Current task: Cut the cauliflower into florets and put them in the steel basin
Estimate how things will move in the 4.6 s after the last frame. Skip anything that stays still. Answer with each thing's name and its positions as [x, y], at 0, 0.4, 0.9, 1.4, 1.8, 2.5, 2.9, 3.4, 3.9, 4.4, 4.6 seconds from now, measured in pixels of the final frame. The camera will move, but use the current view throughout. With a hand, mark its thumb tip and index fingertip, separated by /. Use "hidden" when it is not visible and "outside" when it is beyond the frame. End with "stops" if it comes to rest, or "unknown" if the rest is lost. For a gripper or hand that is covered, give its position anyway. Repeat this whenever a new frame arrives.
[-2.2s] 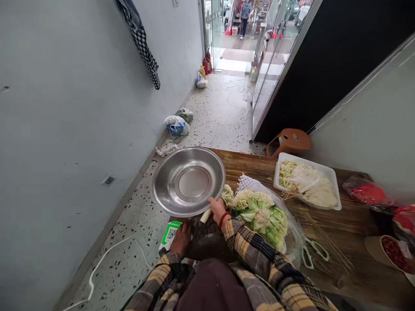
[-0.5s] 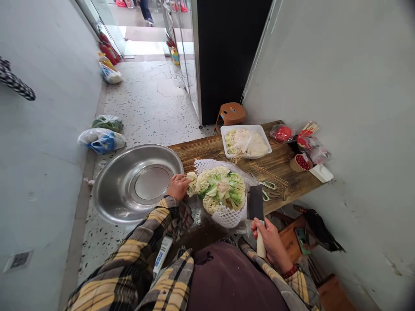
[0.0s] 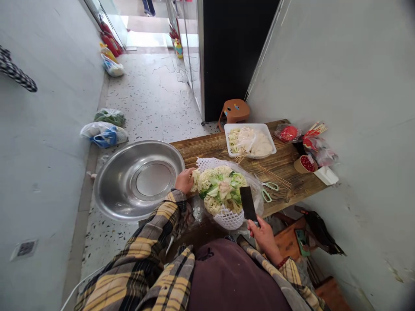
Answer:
cleaver with pale handle: [249, 208] [249, 208] [243, 199] [250, 201] [255, 202] [259, 202] [251, 202] [254, 210] [257, 201] [253, 196] [250, 197]
cauliflower head: [222, 189] [222, 189] [222, 189] [222, 189] [225, 192] [227, 187] [226, 183] stops
small cauliflower floret: [195, 180] [196, 179] [197, 205] [157, 187] [167, 166] stops
white foam net: [207, 164] [207, 164] [207, 164] [207, 164] [207, 164] [203, 167] [198, 171] [195, 178] stops
left hand: [192, 177]/[197, 173] [197, 185]/[200, 183] [193, 204]/[193, 205] [153, 192]/[152, 188] [214, 195]/[212, 183] [232, 191]/[231, 177] [233, 184]/[228, 173] [235, 182]/[228, 169] [233, 182]/[232, 173] [232, 186]/[227, 172] [230, 186]/[226, 174]
right hand: [248, 220]/[248, 223] [249, 220]/[248, 222] [242, 210]/[241, 210] [249, 211]/[249, 215] [255, 211]/[254, 217] [261, 212]/[257, 218] [256, 210]/[253, 220] [259, 213]/[256, 223] [261, 207]/[259, 217] [255, 200]/[255, 209] [252, 200]/[253, 208]

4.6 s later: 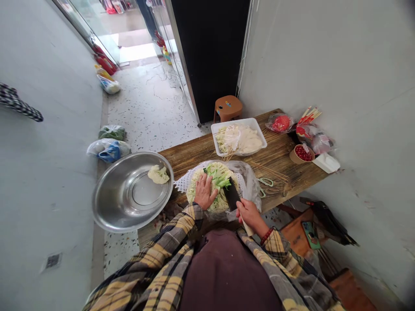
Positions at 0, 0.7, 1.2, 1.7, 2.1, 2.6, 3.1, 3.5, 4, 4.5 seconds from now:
cleaver with pale handle: [234, 199] [229, 193] [230, 200] [231, 201] [232, 198] [235, 201] [261, 193] [254, 191] [247, 186] [236, 182]
cauliflower head: [213, 186] [210, 184] [212, 185] [213, 186] [214, 186] [214, 187] [218, 183] [214, 194] stops
white foam net: [184, 182] [184, 182] [184, 182] [184, 182] [184, 182] [184, 182] [184, 182] [185, 178] [193, 176] [196, 174]
left hand: [215, 189]/[211, 177] [217, 190]/[214, 178] [217, 190]/[214, 178] [217, 190]/[215, 178] [219, 191]/[216, 179] [215, 190]/[214, 177] [224, 185]/[219, 175] [209, 202]/[209, 186] [232, 193]/[224, 184] [219, 201]/[217, 193]
right hand: [235, 202]/[237, 209] [230, 195]/[231, 197] [231, 199]/[231, 201] [231, 200]/[230, 202] [232, 198]/[232, 200] [240, 202]/[242, 205] [262, 199]/[264, 207] [257, 200]/[259, 206] [251, 193]/[254, 200] [244, 191]/[244, 195]

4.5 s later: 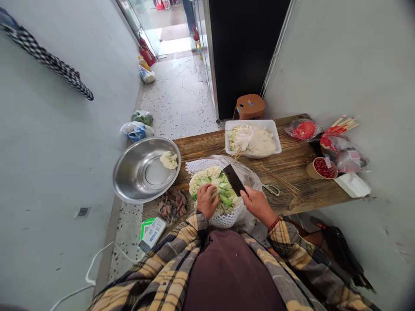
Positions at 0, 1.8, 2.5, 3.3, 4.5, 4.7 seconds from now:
cleaver with pale handle: [235, 182] [222, 188] [220, 187] [241, 186] [229, 192] [230, 194]
cauliflower head: [215, 189] [212, 194] [213, 195] [216, 194] [213, 193] [212, 198]
left hand: [216, 196]/[216, 188] [214, 203]/[217, 196] [214, 205]/[217, 197] [223, 200]/[218, 183] [221, 197]/[216, 186] [222, 204]/[218, 190]
right hand: [241, 193]/[241, 197] [229, 191]/[230, 194] [229, 195]/[230, 198] [249, 194]/[248, 198] [233, 199]/[233, 204] [238, 198]/[239, 204]

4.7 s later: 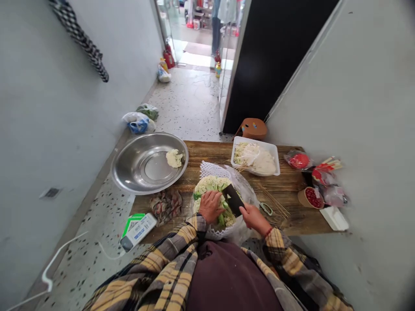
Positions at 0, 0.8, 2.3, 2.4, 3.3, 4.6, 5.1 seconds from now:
cleaver with pale handle: [234, 201] [224, 189] [216, 191] [219, 191] [251, 191] [225, 200] [220, 196]
cauliflower head: [216, 201] [218, 205] [217, 202] [218, 202] [225, 199] [219, 201] [217, 198]
left hand: [224, 209]/[222, 195] [214, 215]/[218, 198] [216, 212]/[217, 196] [216, 212]/[218, 196] [230, 188]/[221, 185] [220, 210]/[217, 199] [219, 207]/[216, 196]
right hand: [242, 206]/[241, 212] [233, 194]/[236, 195] [226, 196]/[226, 198] unknown

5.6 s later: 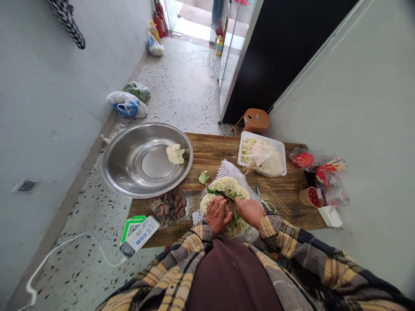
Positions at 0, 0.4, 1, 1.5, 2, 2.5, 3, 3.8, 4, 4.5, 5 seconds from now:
cleaver with pale handle: [227, 196] [240, 198] [257, 198] [241, 191] [224, 187] [227, 185] [214, 189] [223, 192] [226, 195] [228, 197] [235, 198]
cauliflower head: [226, 203] [230, 208] [239, 206] [239, 211] [229, 211] [228, 211] [233, 205] [235, 209] [235, 210] [228, 215] [227, 212]
large cauliflower floret: hidden hidden hidden hidden hidden hidden hidden [208, 222] [205, 224] [168, 176] [167, 174]
white foam net: [230, 170] [230, 170] [226, 172] [214, 188] [208, 207] stops
left hand: [229, 214]/[227, 202] [231, 212]/[231, 203] [231, 209]/[228, 199] [218, 207]/[225, 204] [216, 205]/[217, 208] [216, 212]/[215, 211] [214, 214]/[215, 210] [217, 227]/[215, 222] [207, 224]/[208, 222] [169, 172]/[164, 168] [217, 207]/[219, 189]
right hand: [239, 205]/[238, 208] [251, 206]/[250, 211] [254, 210]/[249, 206] [242, 205]/[242, 191] [230, 204]/[230, 191] [231, 202]/[231, 190] [226, 203]/[224, 191] [235, 204]/[231, 193] [236, 206]/[232, 196] [236, 210]/[234, 200] [238, 207]/[236, 200]

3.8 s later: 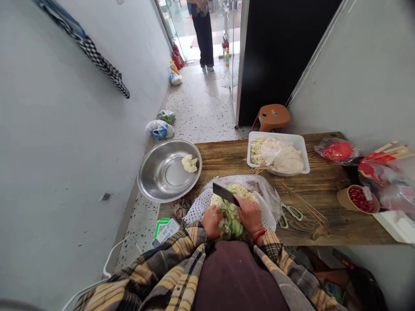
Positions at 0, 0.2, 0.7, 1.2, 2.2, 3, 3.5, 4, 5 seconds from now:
cleaver with pale handle: [226, 194] [230, 197] [232, 200] [237, 200] [237, 228] [236, 227] [237, 228] [278, 237] [253, 244]
cauliflower head: [234, 211] [232, 212] [229, 217] [228, 214] [236, 211] [238, 215] [238, 217] [239, 221] [241, 214]
large cauliflower floret: [219, 225] [213, 226] [182, 184] [181, 182] [181, 182] [181, 182] [181, 182] [181, 182] hidden
cauliflower floret with green leaf: hidden hidden hidden hidden hidden [224, 216] hidden hidden [183, 179]
white foam net: [198, 208] [198, 208] [198, 208] [198, 208] [198, 208] [198, 208] [198, 208] [198, 208] [212, 199]
left hand: [223, 229]/[221, 225] [209, 225]/[210, 223] [179, 180]/[176, 177] [223, 209]/[224, 192] [225, 219]/[218, 207] [226, 223]/[219, 213] unknown
right hand: [240, 206]/[235, 195] [241, 209]/[237, 198] [240, 212]/[239, 202] [240, 209]/[239, 202] [243, 250]/[242, 238] [243, 241]/[244, 241] [247, 244]/[247, 244] [281, 255]/[280, 266] [259, 255]/[259, 270]

